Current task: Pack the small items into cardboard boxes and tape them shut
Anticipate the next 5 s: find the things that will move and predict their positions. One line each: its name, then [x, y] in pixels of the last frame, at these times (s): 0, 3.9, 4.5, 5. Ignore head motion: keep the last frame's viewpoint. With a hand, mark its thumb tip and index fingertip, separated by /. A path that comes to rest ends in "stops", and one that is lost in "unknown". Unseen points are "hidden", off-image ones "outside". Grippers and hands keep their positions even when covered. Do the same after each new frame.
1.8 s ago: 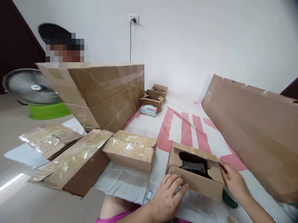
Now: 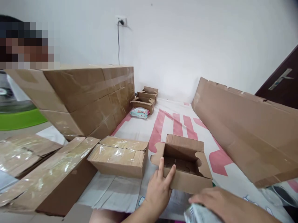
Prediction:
small cardboard box with notched flaps: [183, 166] [140, 115] stops
taped cardboard box: [120, 157] [120, 157] [155, 167] [191, 180]
green and white packet: [200, 214] [136, 125] stops
left hand: [162, 183]/[174, 166] [136, 123]/[135, 121] [143, 177]/[155, 144] [179, 193]/[180, 179]
right hand: outside/[192, 193] [141, 127]/[142, 126] [181, 173]/[176, 166] [210, 170]/[204, 161]

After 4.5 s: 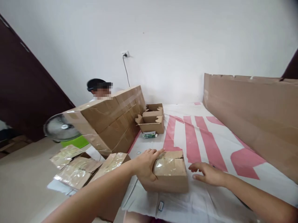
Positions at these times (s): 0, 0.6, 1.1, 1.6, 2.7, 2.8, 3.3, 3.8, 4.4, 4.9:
taped cardboard box: [167, 171] [204, 183] [203, 184] [205, 185] [208, 195] [209, 194] [206, 187] [158, 162] [165, 164] [156, 140]
green utility knife: hidden [231, 170] [233, 175] [236, 183] hidden hidden [236, 193] stops
white Simple Meal snack pouch: hidden hidden hidden hidden [199, 188] [199, 188] [198, 180] [208, 136] [198, 160] [198, 160]
left hand: [155, 181]/[164, 150] [191, 196]/[190, 182] [191, 195]/[190, 181] [190, 192]/[189, 181] [186, 220]/[192, 213] outside/[183, 203] [182, 205]/[176, 160] [151, 180]/[155, 168] [155, 183]/[156, 167] [147, 147]/[142, 145]
right hand: [194, 177]/[189, 170] [231, 172]/[223, 163] [201, 175]/[185, 171] [249, 183]/[232, 172] [212, 192]/[203, 186] [214, 193]/[208, 185] [206, 174]/[211, 185] [221, 142]/[219, 144] [196, 179]/[191, 164] [195, 181]/[192, 175]

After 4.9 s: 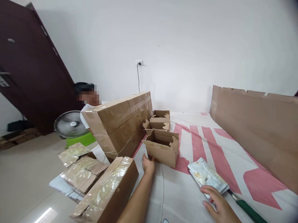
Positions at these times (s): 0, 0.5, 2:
taped cardboard box: [162, 147] [154, 127] [154, 127]
white Simple Meal snack pouch: [207, 175] [208, 174] [151, 144]
left hand: [152, 153]/[147, 151] [194, 164]/[192, 160] [157, 150]/[151, 143]
right hand: [205, 200]/[200, 191] [211, 177]/[215, 170] [160, 150]/[161, 142]

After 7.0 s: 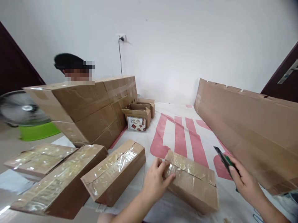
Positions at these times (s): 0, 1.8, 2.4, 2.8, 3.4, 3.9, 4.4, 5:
green utility knife: [227, 162] hidden hidden [213, 178] [240, 179] [231, 204] stops
left hand: [172, 174]/[171, 166] [170, 174]/[171, 165] [171, 175]/[172, 165] [172, 176]/[173, 168] [175, 186]/[177, 179] [172, 183]/[174, 176] [176, 192]/[179, 190] [179, 170]/[182, 172]

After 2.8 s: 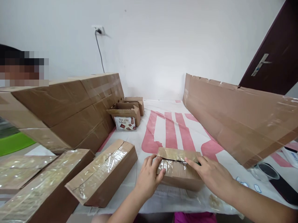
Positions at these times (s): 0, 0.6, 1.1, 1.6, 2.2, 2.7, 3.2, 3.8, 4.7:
green utility knife: [198, 163] [220, 160] [214, 181] stops
left hand: [162, 168]/[163, 159] [165, 175]/[167, 168] [162, 173]/[164, 167] [165, 180]/[169, 178] [169, 160]/[172, 161] [170, 160]/[169, 167] [169, 162]/[169, 167] [169, 160]/[168, 167] [168, 163]/[169, 167]
right hand: [206, 168]/[186, 160] [217, 160]/[209, 151] [210, 158]/[206, 156] [208, 153]/[207, 155] [186, 157]/[184, 161] [184, 155]/[182, 156] [183, 163]/[176, 160] [199, 154]/[197, 157] [190, 148]/[190, 149]

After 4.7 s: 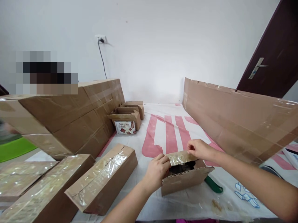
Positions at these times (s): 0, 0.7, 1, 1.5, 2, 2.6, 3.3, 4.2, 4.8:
small cardboard box with yellowish tape: [184, 173] [184, 172] [182, 170] [179, 172] [181, 173] [180, 175] [177, 142] [150, 129] [150, 129]
colorful blue snack bag: hidden hidden hidden [178, 171] [178, 171] [176, 172] [184, 138] [170, 161] [166, 144]
left hand: [168, 167]/[169, 172] [176, 168]/[184, 162] [169, 161]/[176, 158] [159, 149]/[156, 146] [179, 183]/[175, 175] [173, 205]/[165, 177] [163, 143]/[164, 143] [164, 159]/[159, 153] [161, 148]/[158, 144]
right hand: [189, 151]/[189, 153] [221, 204]/[217, 204] [216, 173]/[214, 167] [204, 177]/[204, 178] [189, 171]/[189, 172] [184, 175]/[186, 169] [198, 136]/[200, 140] [178, 162]/[178, 154] [173, 150]/[175, 139]

